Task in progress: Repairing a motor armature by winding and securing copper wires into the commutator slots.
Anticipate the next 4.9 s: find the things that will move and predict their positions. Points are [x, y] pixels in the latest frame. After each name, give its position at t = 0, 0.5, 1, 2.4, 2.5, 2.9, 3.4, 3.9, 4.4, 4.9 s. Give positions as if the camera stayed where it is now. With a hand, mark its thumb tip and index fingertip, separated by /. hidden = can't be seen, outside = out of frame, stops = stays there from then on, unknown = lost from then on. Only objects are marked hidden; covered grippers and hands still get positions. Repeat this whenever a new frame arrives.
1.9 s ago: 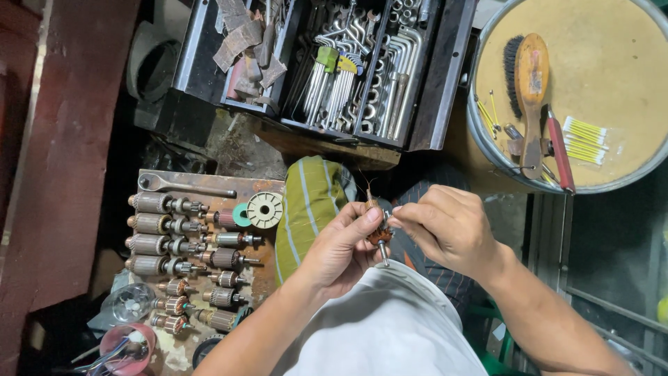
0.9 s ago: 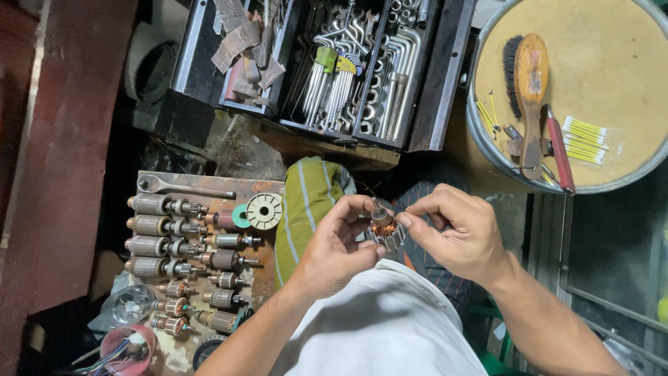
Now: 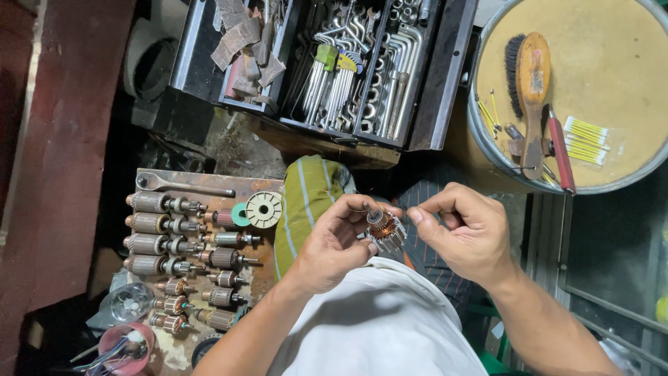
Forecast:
copper-wound motor armature: [384, 229] [381, 230] [377, 222] [373, 207] [373, 207] [375, 206] [375, 218] [374, 221] [377, 227] [380, 227]
thin copper wire: [407, 212] [404, 214] [403, 219] [397, 226] [397, 226] [398, 226] [389, 228] [389, 214] [390, 211] [394, 210]
left hand: [377, 247]/[375, 209] [373, 247]/[375, 212] [368, 239]/[369, 199] [360, 222]/[371, 194] [360, 222]/[371, 194] [363, 221]/[369, 196] [370, 221]/[368, 209] [375, 222]/[367, 210] [385, 240]/[368, 209] [377, 248]/[370, 211]
right hand: [415, 212]/[421, 215] [412, 216]/[417, 220] [410, 221]/[407, 221] [405, 234]/[399, 228] [405, 234]/[399, 228] [404, 231]/[397, 227] [403, 227]/[391, 230] [396, 215]/[388, 217] [396, 209]/[393, 211] [398, 210]/[403, 212]

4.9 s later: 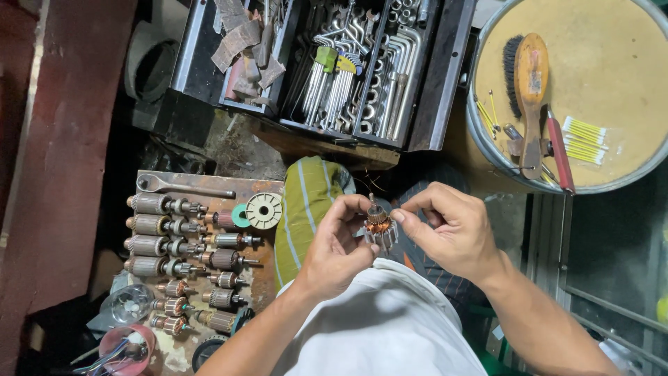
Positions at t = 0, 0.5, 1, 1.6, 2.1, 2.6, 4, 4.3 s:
copper-wound motor armature: [380, 228] [382, 229] [375, 226] [371, 211] [371, 212] [374, 219] [378, 224] [384, 227]
thin copper wire: [394, 211] [398, 209] [400, 215] [397, 225] [393, 232] [388, 227] [392, 208] [398, 208]
left hand: [376, 248]/[369, 212] [374, 247]/[373, 213] [368, 242]/[365, 203] [357, 229]/[366, 195] [361, 222]/[363, 198] [376, 225]/[369, 208] [381, 244]/[370, 207] [378, 243]/[376, 205]
right hand: [398, 211]/[403, 212] [406, 209]/[411, 212] [406, 218]/[408, 219] [403, 231]/[397, 227] [401, 230]/[388, 230] [399, 226]/[390, 232] [395, 207]/[398, 209] [403, 211]/[409, 212]

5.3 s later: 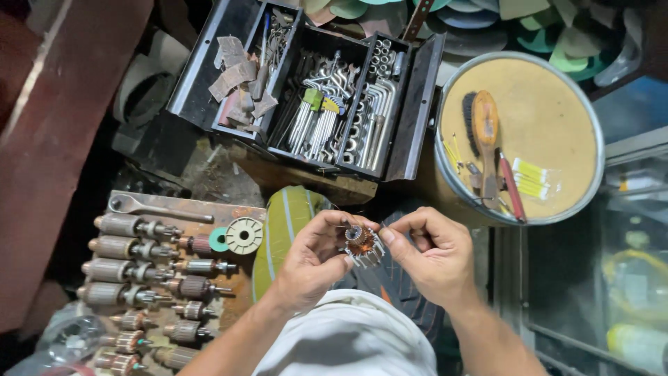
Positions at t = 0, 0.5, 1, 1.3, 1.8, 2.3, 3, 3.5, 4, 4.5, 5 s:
copper-wound motor armature: [362, 244] [366, 236] [363, 223] [364, 222] [362, 230] [363, 233] [364, 236] [366, 238] [369, 240] [366, 243] [357, 225]
thin copper wire: [383, 229] [389, 230] [390, 237] [388, 238] [376, 247] [380, 225] [380, 224] [379, 222] [385, 220] [386, 224] [383, 234]
left hand: [352, 262]/[358, 228] [352, 245]/[351, 215] [355, 238]/[358, 207] [354, 235]/[357, 207] [358, 234]/[352, 217] [368, 232]/[358, 220] [370, 238]/[358, 222] [367, 254]/[356, 221] [361, 258]/[359, 221] [360, 259]/[353, 225] [346, 239]/[352, 212]
right hand: [387, 233]/[392, 237] [393, 237]/[386, 231] [397, 244]/[390, 236] [394, 247]/[388, 237] [401, 257]/[381, 244] [385, 223]/[381, 223] [385, 221]/[382, 223] [383, 221]/[382, 222] [389, 222]/[395, 224] [389, 225]/[396, 229] [389, 238]/[381, 234]

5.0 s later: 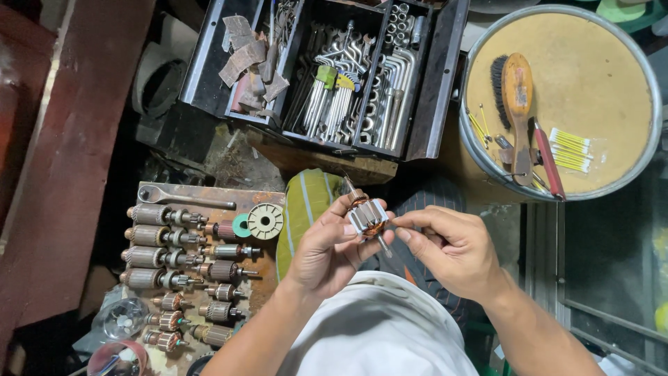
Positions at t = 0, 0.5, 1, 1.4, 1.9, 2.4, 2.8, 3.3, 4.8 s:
copper-wound motor armature: [367, 215] [368, 212] [367, 214] [371, 224] [373, 226] [375, 230] [374, 230] [379, 229] [370, 222]
thin copper wire: [395, 227] [394, 231] [387, 230] [386, 220] [387, 214] [386, 214] [386, 213] [394, 208] [397, 221]
left hand: [356, 230]/[363, 201] [355, 225]/[367, 198] [360, 219]/[362, 199] [372, 222]/[368, 209] [375, 227]/[370, 211] [379, 240]/[371, 213] [379, 245]/[368, 209] [375, 249]/[375, 210] [360, 238]/[366, 199]
right hand: [400, 232]/[392, 227] [400, 237]/[393, 233] [396, 231]/[387, 232] [390, 220]/[387, 221] [393, 212]/[390, 215] [390, 210]/[391, 213] [389, 210]/[390, 211] [398, 208]/[402, 209] [402, 224]/[394, 219]

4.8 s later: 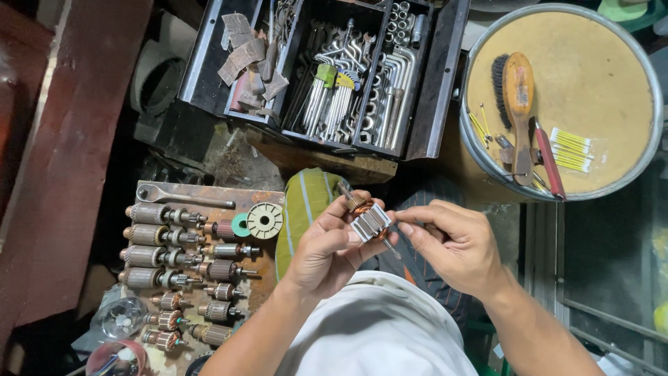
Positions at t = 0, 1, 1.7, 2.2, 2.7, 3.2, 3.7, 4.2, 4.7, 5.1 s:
copper-wound motor armature: [371, 221] [362, 210] [322, 203] [261, 204] [292, 211] [240, 241] [224, 236] [241, 230] [223, 233] [272, 218]
thin copper wire: [398, 221] [392, 231] [365, 237] hidden hidden hidden hidden hidden hidden hidden
left hand: [360, 238]/[366, 199] [352, 225]/[358, 187] [312, 218]/[315, 181] [248, 224]/[248, 181] [281, 227]/[278, 191] [225, 264]/[218, 219] [209, 254]/[216, 209] [228, 247]/[231, 208] [205, 258]/[212, 204] [262, 238]/[263, 199]
right hand: [403, 224]/[394, 219] [401, 233]/[392, 227] [373, 241]/[363, 232] [351, 275]/[343, 262] [358, 296]/[347, 282] [293, 203]/[283, 202] [267, 211]/[261, 197] [293, 215]/[290, 191] [310, 347]/[306, 351] [352, 371]/[339, 357]

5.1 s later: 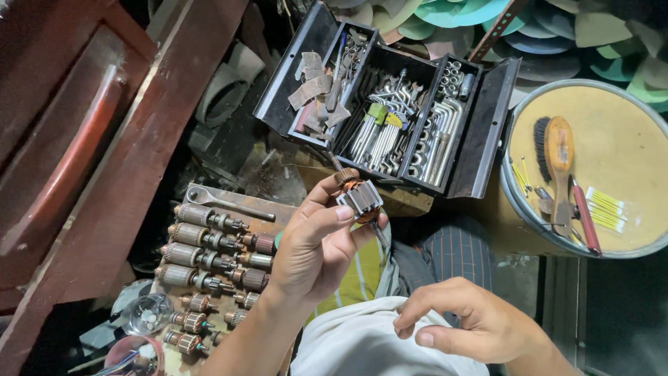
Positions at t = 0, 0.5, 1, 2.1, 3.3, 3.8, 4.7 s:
copper-wound motor armature: [359, 198] [389, 211] [394, 218] [399, 220] [391, 243] [389, 244] [385, 247]
thin copper wire: hidden hidden [420, 265] [428, 272] [412, 221] [407, 221] [402, 231]
left hand: [351, 213]/[351, 183] [378, 219]/[388, 192] [380, 224]/[400, 200] [388, 224]/[399, 205] [395, 245]/[389, 227] [390, 245]/[384, 228] [387, 260]/[378, 228]
right hand: [419, 338]/[400, 331] [444, 294]/[426, 271] [442, 292]/[426, 274] [439, 288]/[426, 267] [415, 220]/[412, 217] [412, 226]/[412, 218] [404, 233]/[409, 232]

